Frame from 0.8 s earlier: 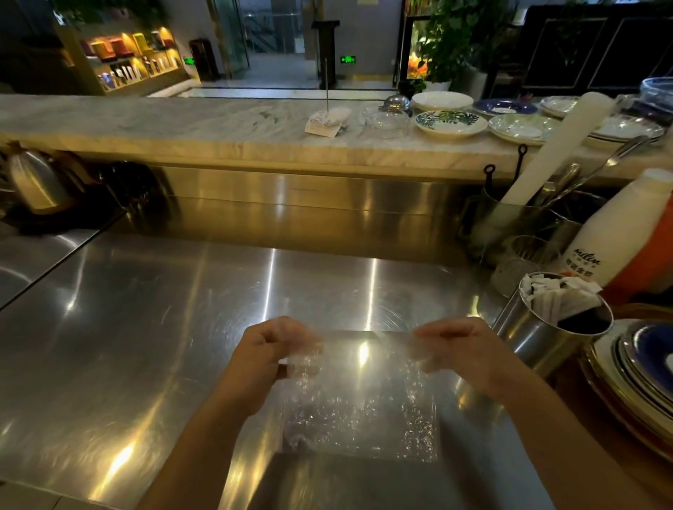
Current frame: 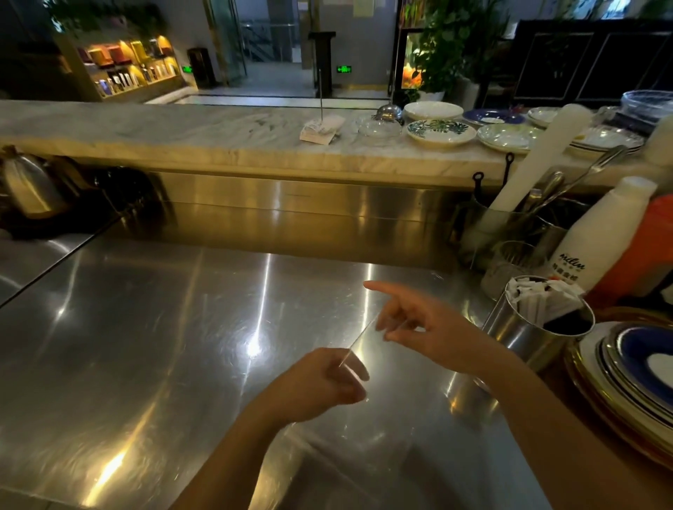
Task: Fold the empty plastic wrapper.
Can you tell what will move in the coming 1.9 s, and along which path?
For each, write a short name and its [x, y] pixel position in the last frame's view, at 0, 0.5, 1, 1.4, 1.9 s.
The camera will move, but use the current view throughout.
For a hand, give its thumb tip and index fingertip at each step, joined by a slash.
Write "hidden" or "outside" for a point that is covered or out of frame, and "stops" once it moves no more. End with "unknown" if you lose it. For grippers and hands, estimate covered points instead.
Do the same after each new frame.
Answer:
clear plastic wrapper: [360, 342] [353, 366] [363, 368] [356, 360] [357, 355]
left hand: [366, 390]/[370, 375] [347, 363]/[341, 352] [337, 383]/[313, 346] [336, 366]/[327, 344] [346, 374]/[329, 369]
right hand: [381, 331]/[366, 282] [398, 350]/[399, 305] [394, 359]/[399, 348] [373, 363]/[378, 342] [381, 359]/[382, 356]

